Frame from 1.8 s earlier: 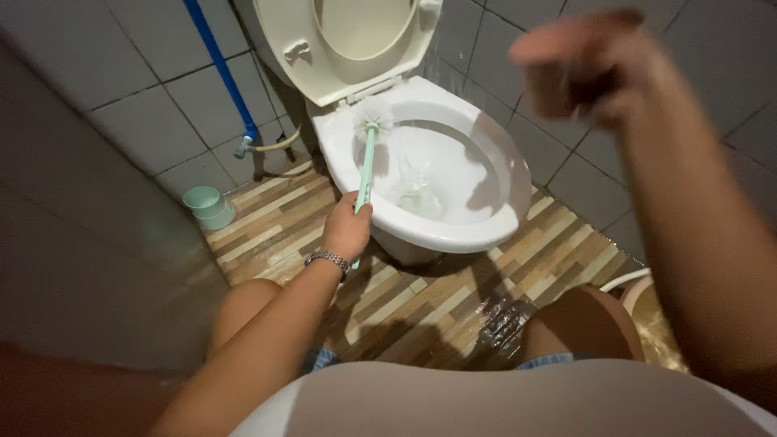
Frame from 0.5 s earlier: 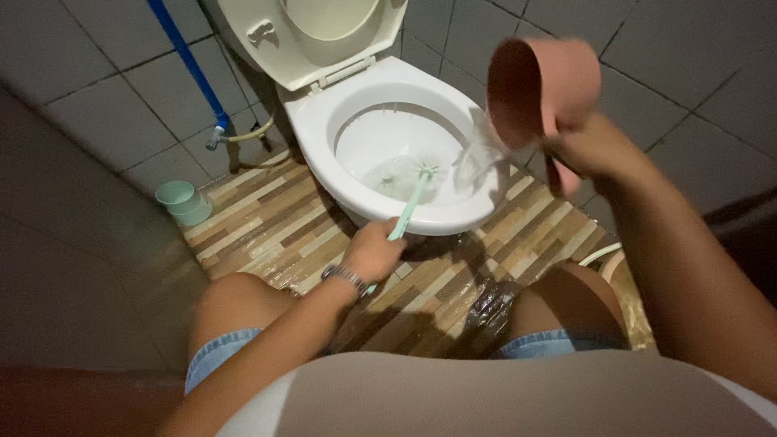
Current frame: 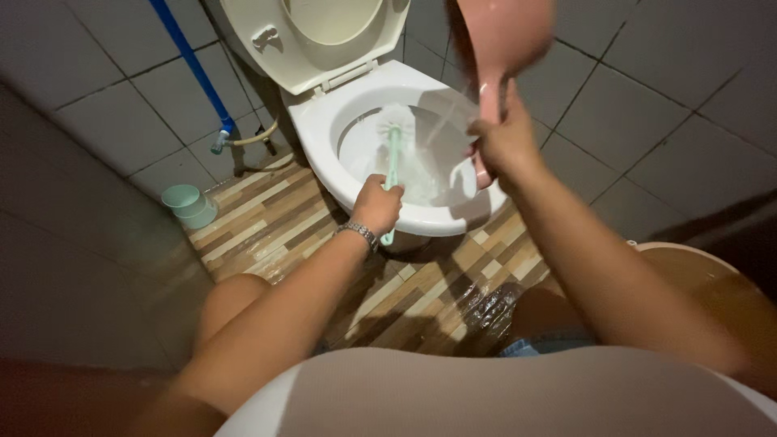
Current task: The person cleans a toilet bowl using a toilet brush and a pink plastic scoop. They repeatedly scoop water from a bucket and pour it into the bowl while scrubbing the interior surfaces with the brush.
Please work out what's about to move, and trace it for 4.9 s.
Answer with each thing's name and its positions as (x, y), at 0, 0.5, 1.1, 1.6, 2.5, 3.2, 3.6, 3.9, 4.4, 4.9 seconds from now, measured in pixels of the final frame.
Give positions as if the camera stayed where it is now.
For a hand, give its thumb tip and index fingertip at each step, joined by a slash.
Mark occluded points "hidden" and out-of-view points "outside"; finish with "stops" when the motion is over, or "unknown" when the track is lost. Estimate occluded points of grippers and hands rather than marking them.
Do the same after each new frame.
mint green toilet brush with white bristles: (393, 164) (383, 139) (379, 133) (358, 149) (345, 150) (359, 143) (367, 122) (351, 117) (334, 110) (334, 131)
pink plastic water scoop: (500, 42) (427, 121) (417, 110) (461, 118) (702, 293) (709, 96) (477, 116) (417, 136) (378, 166) (372, 165)
left hand: (401, 188)/(390, 185) (393, 161)/(396, 154) (393, 164)/(388, 146) (378, 172)/(378, 163) (374, 180)/(354, 171) (383, 178)/(365, 161) (386, 157)/(381, 154) (374, 159)/(372, 154) (354, 143)/(350, 140) (356, 157)/(347, 156)
right hand: (473, 129)/(505, 75) (405, 149)/(398, 163) (398, 169)/(419, 136) (445, 172)/(465, 152) (640, 277)/(636, 272) (687, 117)/(679, 120) (490, 150)/(476, 153) (423, 182)/(410, 185) (384, 219)/(375, 221) (397, 199)/(406, 184)

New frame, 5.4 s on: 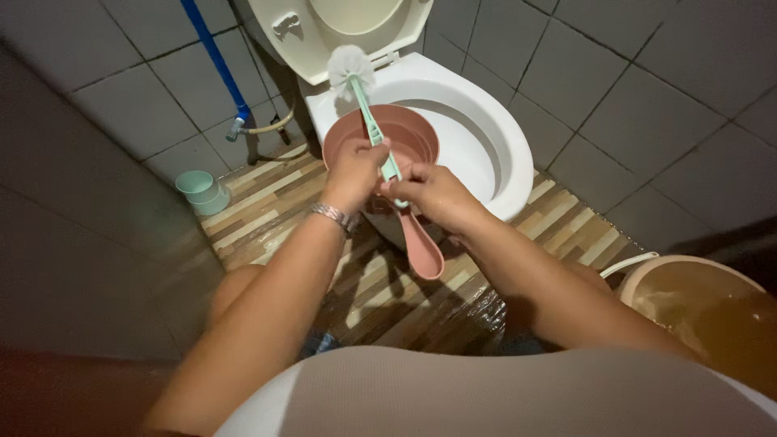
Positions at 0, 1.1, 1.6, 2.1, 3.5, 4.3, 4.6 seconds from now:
mint green toilet brush with white bristles: (369, 121) (364, 127) (488, 111) (427, 152) (434, 107) (450, 86) (425, 105)
pink plastic water scoop: (391, 155) (395, 155) (346, 137) (359, 89) (341, 126) (336, 128) (333, 127)
left hand: (387, 146)/(389, 158) (397, 196)/(410, 203) (358, 175)/(367, 181) (386, 148)/(387, 150) (358, 159)/(360, 167) (357, 163)/(363, 170) (358, 163)/(360, 175)
right hand: (386, 187)/(392, 195) (410, 170)/(391, 170) (485, 167)/(481, 152) (444, 159)/(436, 178) (452, 128)/(452, 120) (470, 112)/(470, 104) (447, 127)/(450, 112)

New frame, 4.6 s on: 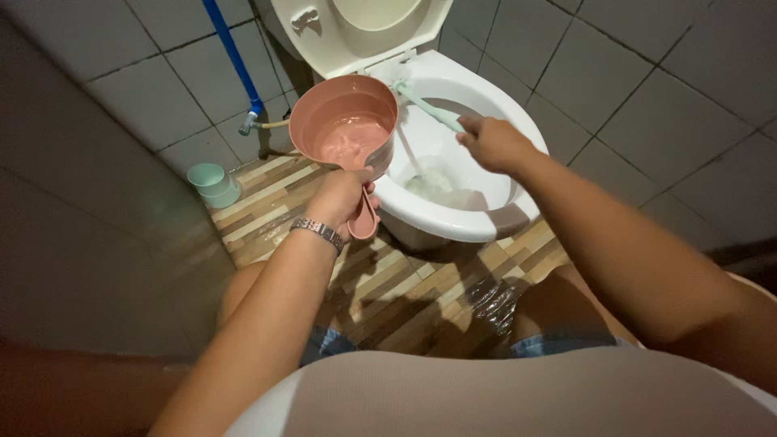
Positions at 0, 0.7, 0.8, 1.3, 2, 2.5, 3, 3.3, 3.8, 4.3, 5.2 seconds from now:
mint green toilet brush with white bristles: (437, 113) (466, 92) (471, 88) (473, 86) (474, 101) (526, 139) (486, 105) (456, 83) (478, 82) (461, 87) (449, 99)
pink plastic water scoop: (345, 131) (351, 126) (350, 125) (328, 112) (332, 108) (322, 106) (330, 106) (337, 105) (340, 99) (334, 90) (342, 90)
left hand: (368, 168)/(370, 180) (372, 168)/(375, 168) (373, 165)/(374, 163) (359, 152)/(360, 156) (349, 140)/(351, 142) (342, 136)/(343, 142) (350, 138)/(349, 139) (366, 149)/(347, 142) (370, 142)/(362, 129) (372, 129)/(380, 115) (355, 143)/(367, 115)
right hand: (458, 135)/(461, 120) (492, 118)/(492, 103) (490, 111)/(496, 105) (489, 105)/(489, 97) (500, 125)/(503, 120) (560, 175)/(564, 161) (505, 135)/(505, 113) (487, 117)/(480, 99) (489, 110)/(494, 104) (480, 113)/(481, 98) (465, 121)/(469, 103)

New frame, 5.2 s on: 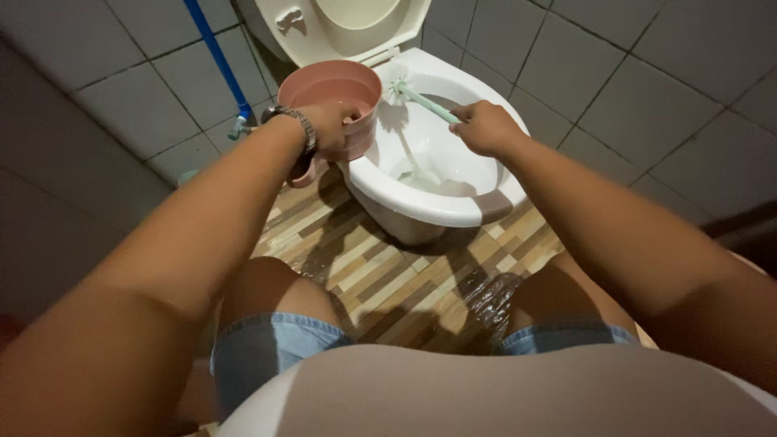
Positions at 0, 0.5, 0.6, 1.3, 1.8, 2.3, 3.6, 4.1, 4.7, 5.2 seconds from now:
mint green toilet brush with white bristles: (435, 109) (431, 108) (433, 107) (418, 141) (416, 140) (416, 129) (433, 137) (426, 101) (464, 70) (471, 70)
pink plastic water scoop: (330, 107) (332, 111) (333, 110) (338, 125) (326, 121) (344, 123) (362, 84) (392, 57) (420, 44) (455, 40)
left hand: (345, 157)/(357, 129) (322, 151)/(345, 133) (323, 146)/(346, 135) (321, 163)/(318, 124) (335, 117)/(347, 97) (338, 147)/(343, 130) (371, 137)/(322, 90) (400, 96)/(409, 103) (397, 104)/(422, 110) (431, 153)/(439, 160)
right hand: (452, 129)/(455, 112) (451, 130)/(453, 116) (452, 129)/(455, 115) (426, 165)/(435, 151) (427, 167)/(432, 151) (427, 157)/(427, 144) (436, 155)/(439, 144) (414, 104)/(409, 125) (423, 108)/(423, 75) (441, 61)/(445, 53)

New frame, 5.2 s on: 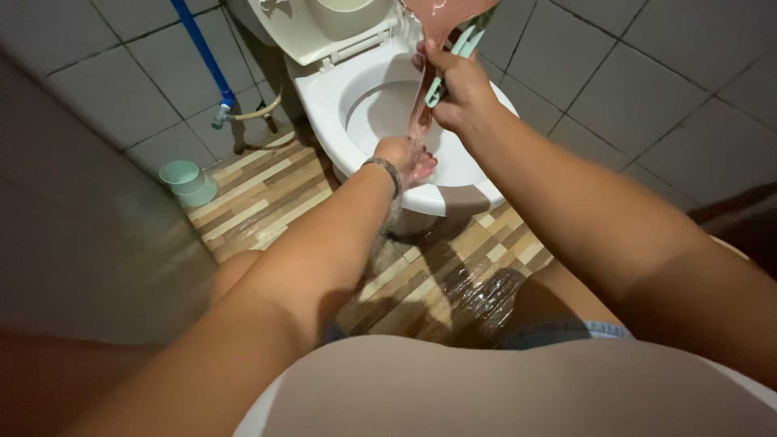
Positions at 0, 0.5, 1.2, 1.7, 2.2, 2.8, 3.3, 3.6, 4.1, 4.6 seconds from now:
mint green toilet brush with white bristles: (459, 51) (471, 64) (462, 114) (440, 146) (401, 151) (388, 157) (385, 175) (389, 178) (394, 186) (394, 183)
pink plastic water scoop: (443, 18) (459, 22) (411, 62) (418, 64) (484, 89) (551, 111) (717, 239) (718, 332) (703, 306) (684, 298)
left hand: (414, 138)/(423, 145) (430, 160)/(424, 157) (385, 144)/(388, 162) (406, 145)/(409, 163) (441, 168)/(444, 176) (411, 178)/(417, 182) (384, 195)/(374, 184) (394, 194)/(391, 200) (386, 195)/(389, 202) (386, 195)/(388, 199)
right hand: (429, 40)/(433, 32) (440, 53)/(450, 50) (434, 144)/(436, 144) (436, 163)/(436, 159) (433, 144)/(417, 164) (441, 164)/(437, 173) (661, 220)/(647, 214) (655, 263)/(641, 258) (643, 277)/(630, 271) (659, 291)/(645, 284)

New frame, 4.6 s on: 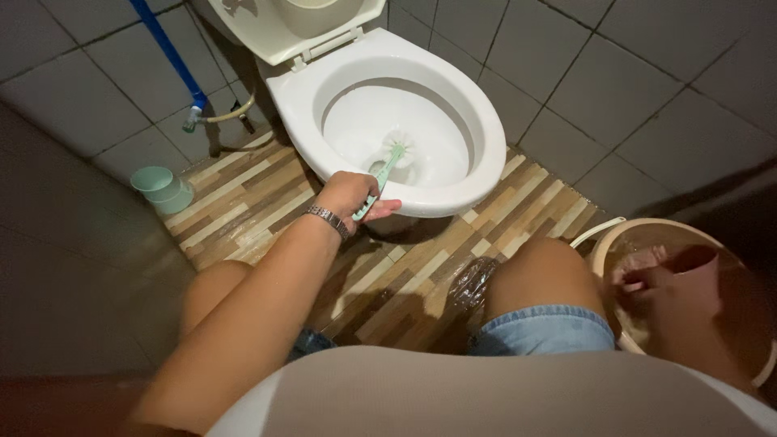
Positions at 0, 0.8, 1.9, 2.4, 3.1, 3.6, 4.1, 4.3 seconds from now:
mint green toilet brush with white bristles: (382, 176) (377, 141) (348, 107) (354, 114) (374, 116) (368, 112) (374, 109) (415, 104)
pink plastic water scoop: (682, 277) (638, 125) (348, 138) (347, 145) (345, 144) (337, 142) (330, 149) (320, 150)
left hand: (375, 188)/(378, 193) (380, 160)/(384, 166) (362, 136)/(365, 127) (372, 144)/(360, 133) (364, 142)/(360, 138) (347, 164)/(369, 183) (360, 174)/(380, 182) (346, 177)/(361, 187)
right hand: (656, 271)/(642, 264) (630, 155)/(627, 153) (375, 202)/(366, 191) (369, 132)/(387, 128) (370, 129)/(365, 153) (367, 132)/(362, 145) (373, 126)/(370, 139) (414, 117)/(407, 121)

